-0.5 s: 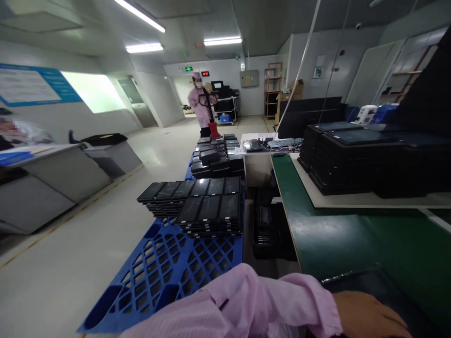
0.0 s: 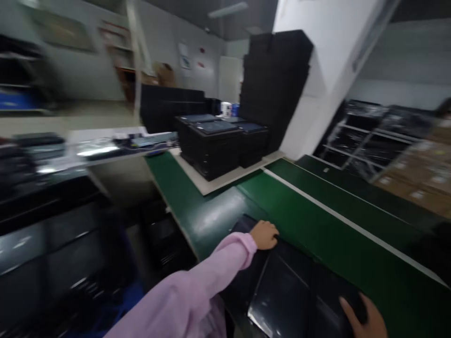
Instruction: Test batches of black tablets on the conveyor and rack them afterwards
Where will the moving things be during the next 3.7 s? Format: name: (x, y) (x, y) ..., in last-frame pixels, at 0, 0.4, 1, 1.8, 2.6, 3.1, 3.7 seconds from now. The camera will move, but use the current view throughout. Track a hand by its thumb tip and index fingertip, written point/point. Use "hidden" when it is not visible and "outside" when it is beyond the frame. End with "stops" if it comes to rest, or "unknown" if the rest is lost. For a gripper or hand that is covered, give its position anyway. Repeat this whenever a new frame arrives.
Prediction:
black tray of three tablets: (285, 286) (297, 296) (297, 295) (328, 336) (308, 317) (293, 297) (287, 292)
left hand: (275, 240)/(278, 236) (270, 235)/(275, 232) (271, 238)/(277, 233) (314, 269)/(309, 263) (292, 256)/(294, 241) (219, 261)/(217, 246) (232, 240)/(228, 222)
right hand: (343, 298)/(354, 292) (352, 304)/(362, 300) (352, 305)/(362, 301) (358, 306)/(369, 305) (369, 312)/(369, 307) outside outside

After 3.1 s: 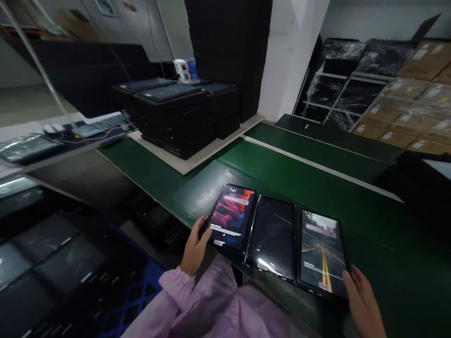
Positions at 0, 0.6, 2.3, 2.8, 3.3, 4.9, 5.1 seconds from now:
black tray of three tablets: (273, 236) (272, 235) (254, 207) (271, 220) (269, 233) (274, 237) (271, 233)
left hand: (210, 227)/(206, 216) (219, 207)/(213, 193) (209, 238)/(206, 214) (213, 224)/(210, 209) (211, 222)/(208, 211) unknown
right hand: (346, 266)/(351, 264) (338, 263)/(352, 263) unknown

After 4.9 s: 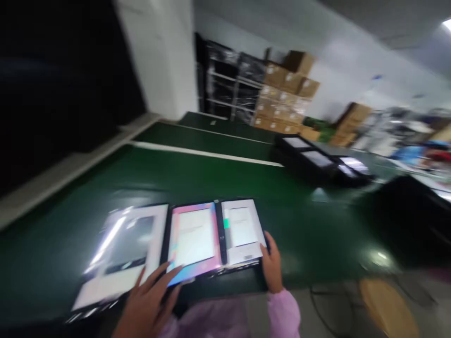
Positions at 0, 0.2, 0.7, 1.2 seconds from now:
right hand: (261, 244)/(264, 233) (259, 240)/(264, 229) (235, 251)/(236, 237) (243, 248)/(245, 235)

